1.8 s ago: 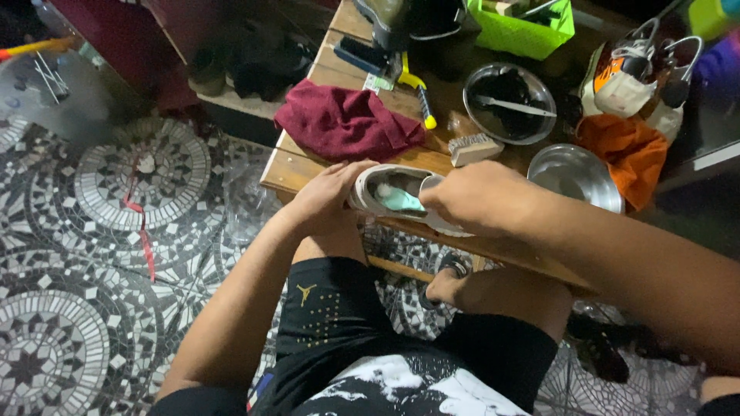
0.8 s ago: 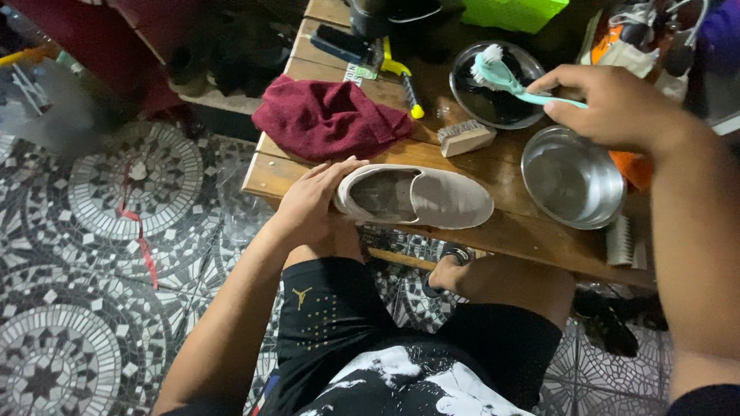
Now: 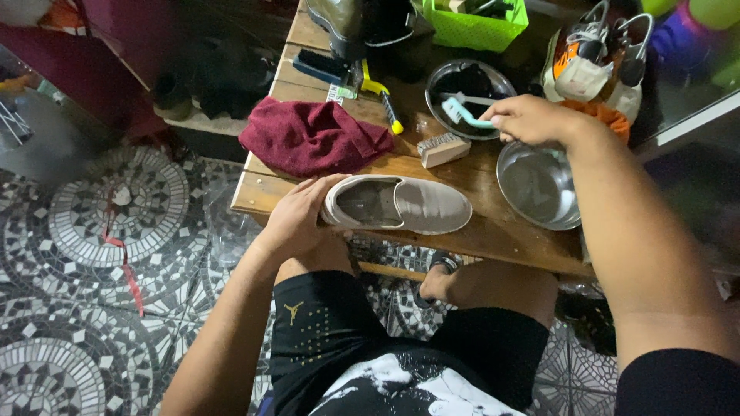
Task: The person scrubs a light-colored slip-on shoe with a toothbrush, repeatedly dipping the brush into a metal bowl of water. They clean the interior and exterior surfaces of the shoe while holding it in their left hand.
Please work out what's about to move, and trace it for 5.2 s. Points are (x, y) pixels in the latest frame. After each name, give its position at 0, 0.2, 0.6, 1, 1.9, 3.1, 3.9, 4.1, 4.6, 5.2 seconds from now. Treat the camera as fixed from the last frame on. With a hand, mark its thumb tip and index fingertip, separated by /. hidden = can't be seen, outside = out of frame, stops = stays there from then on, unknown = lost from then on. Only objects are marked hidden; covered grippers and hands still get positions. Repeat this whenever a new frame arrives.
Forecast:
light beige slip-on shoe: (398, 205) (398, 203) (400, 203) (399, 203) (381, 194) (399, 196) stops
mint green long-handled brush: (486, 124) (522, 108) (570, 63) (493, 128) (384, 213) (413, 216) (421, 211) (397, 203) (422, 207) (427, 215)
right hand: (497, 119)/(484, 125) (519, 101)/(508, 92) (573, 58)/(561, 51) (499, 126)/(488, 124) (388, 221)/(375, 217) (431, 226)/(418, 224) (444, 226)/(434, 221) (415, 219)/(401, 213) (443, 219)/(429, 212) (457, 231)/(443, 225)

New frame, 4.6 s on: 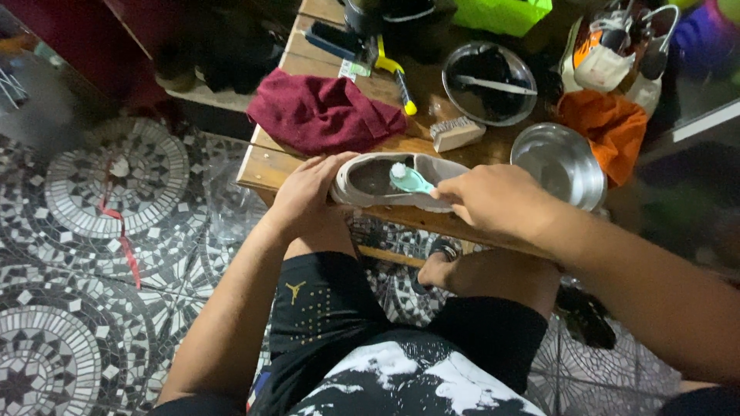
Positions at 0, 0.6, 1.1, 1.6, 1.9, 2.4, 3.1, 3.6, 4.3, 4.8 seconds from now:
light beige slip-on shoe: (408, 181) (409, 182) (409, 186) (410, 182) (406, 178) (405, 179) (397, 186) (402, 186) (400, 193) (403, 197)
mint green long-handled brush: (434, 191) (439, 199) (496, 206) (526, 148) (506, 120) (487, 108) (521, 113) (507, 114) stops
left hand: (353, 214)/(360, 153) (350, 218)/(359, 159) (345, 211)/(358, 164) (364, 213)/(358, 160) (363, 217)/(351, 159) (355, 217)/(352, 161) (364, 231)/(347, 179) (366, 235)/(347, 183) (381, 247)/(350, 200) (384, 246)/(355, 200)
right hand: (454, 204)/(440, 196) (468, 216)/(454, 210) (503, 224)/(493, 199) (539, 167)/(528, 141) (515, 125)/(504, 120) (494, 111)/(490, 114) (512, 100)/(506, 101) (496, 105)/(489, 113) (507, 93)/(503, 99) (508, 100)/(501, 99)

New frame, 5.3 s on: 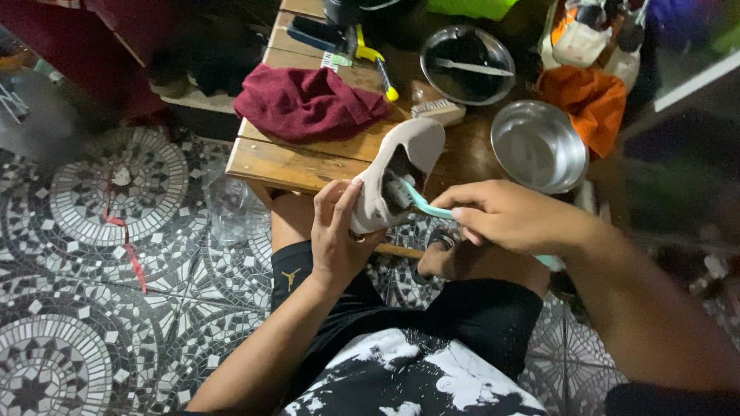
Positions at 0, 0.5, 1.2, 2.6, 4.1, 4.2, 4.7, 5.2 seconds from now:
light beige slip-on shoe: (394, 176) (407, 192) (406, 208) (389, 204) (344, 188) (339, 181) (348, 183) (353, 169)
mint green long-handled brush: (449, 214) (450, 220) (446, 246) (431, 233) (425, 277) (455, 273) (499, 240) (498, 99)
left hand: (383, 224)/(357, 183) (372, 232)/(357, 202) (371, 168)/(423, 164) (358, 204)/(371, 174) (285, 152)/(347, 141) (276, 145)/(340, 127) (288, 131)/(361, 117) (296, 128)/(353, 126)
right hand: (453, 211)/(428, 224) (447, 225)/(439, 211) (448, 246)/(435, 230) (433, 232)/(428, 242) (440, 287)/(433, 289) (474, 285)/(457, 277) (523, 273)/(502, 241) (513, 109)/(500, 96)

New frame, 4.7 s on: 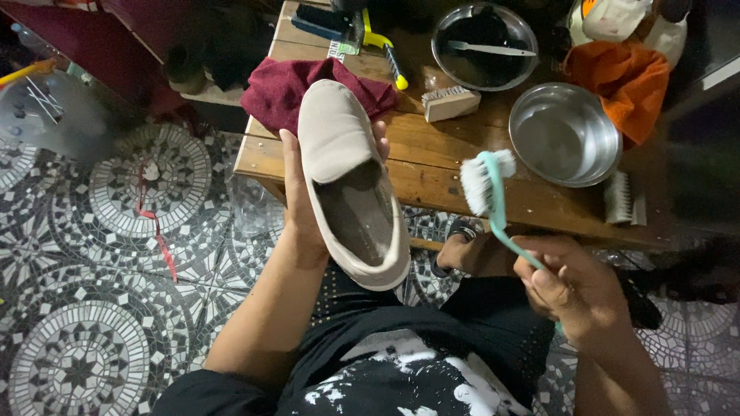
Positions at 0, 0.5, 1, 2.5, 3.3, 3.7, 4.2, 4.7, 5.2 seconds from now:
light beige slip-on shoe: (350, 183) (360, 164) (363, 170) (362, 169) (369, 141) (390, 166) (383, 168) stops
mint green long-handled brush: (511, 243) (517, 84) (483, 85) (526, 78) (437, 183) (424, 198) (410, 215) (403, 206) (397, 197)
left hand: (285, 131)/(362, 112) (299, 125)/(360, 120) (308, 134)/(364, 128) (305, 123)/(357, 118) (308, 95)/(365, 91) (344, 128)/(397, 128) (337, 135)/(377, 123) (345, 131)/(384, 121) (346, 129)/(389, 123)
right hand: (537, 279)/(515, 243) (533, 94)/(520, 80) (495, 88)/(484, 84) (532, 77)/(522, 70) (467, 192)/(447, 188) (419, 175)/(412, 174) (430, 224)/(407, 215) (424, 181)/(413, 178) (417, 183)/(408, 173)

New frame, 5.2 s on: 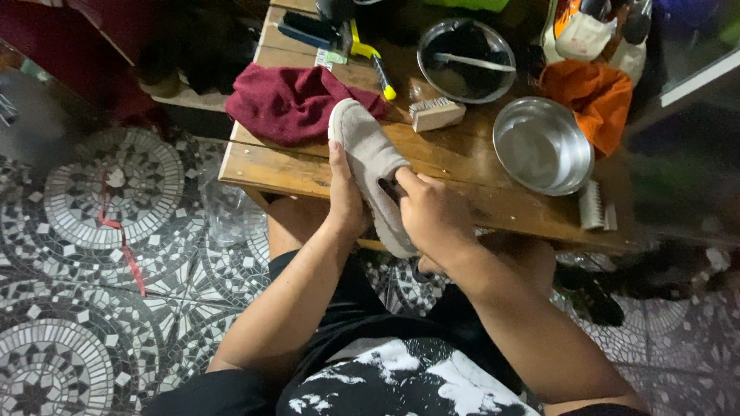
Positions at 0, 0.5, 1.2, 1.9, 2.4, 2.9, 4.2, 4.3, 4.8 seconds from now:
mint green long-handled brush: (389, 208) (383, 200) (402, 201) (406, 227) hidden hidden (473, 275) (489, 265) (515, 160)
left hand: (337, 140)/(378, 134) (319, 140)/(361, 127) (320, 133)/(359, 124) (330, 133)/(360, 124) (344, 134)/(371, 128) (353, 127)/(379, 120) (339, 134)/(390, 135) (334, 130)/(397, 139) (326, 130)/(388, 127)
right hand: (407, 194)/(398, 185) (397, 219)/(382, 215) (427, 224)/(418, 223) (431, 247)/(416, 244) (423, 205)/(406, 202) (411, 179)/(404, 183) (493, 288)/(472, 279) (509, 278)/(483, 265) (533, 185)/(519, 157)

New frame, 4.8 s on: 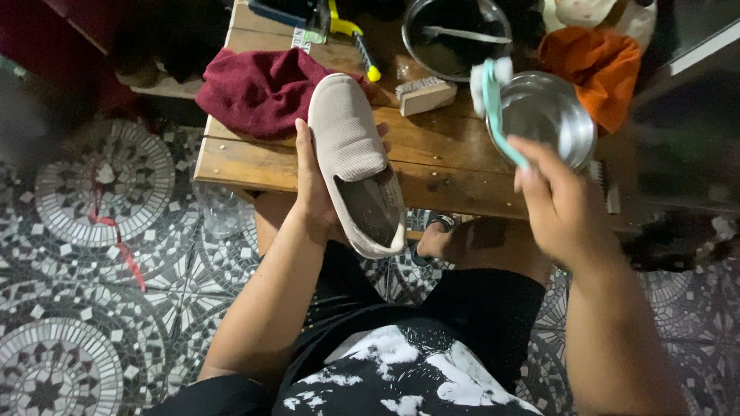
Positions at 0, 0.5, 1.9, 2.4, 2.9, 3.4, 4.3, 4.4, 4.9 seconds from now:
light beige slip-on shoe: (355, 165) (356, 165) (358, 162) (367, 160) (354, 161) (361, 158) (378, 161) stops
mint green long-handled brush: (506, 146) (452, 64) (492, 76) (418, 213) hidden hidden (407, 190) hidden hidden
left hand: (300, 121)/(370, 114) (299, 122)/(368, 114) (298, 115)/(356, 109) (306, 116)/(356, 108) (308, 121)/(358, 112) (324, 112)/(366, 108) (334, 106)/(375, 109) (335, 111)/(380, 113) (339, 108)/(381, 111)
right hand: (526, 172)/(510, 142) (471, 70)/(455, 69) (497, 71)/(485, 64) (437, 219)/(418, 219) (388, 195)/(370, 191) (394, 181)/(383, 175) (431, 205)/(421, 204) (411, 170)/(402, 166) (420, 168)/(411, 160)

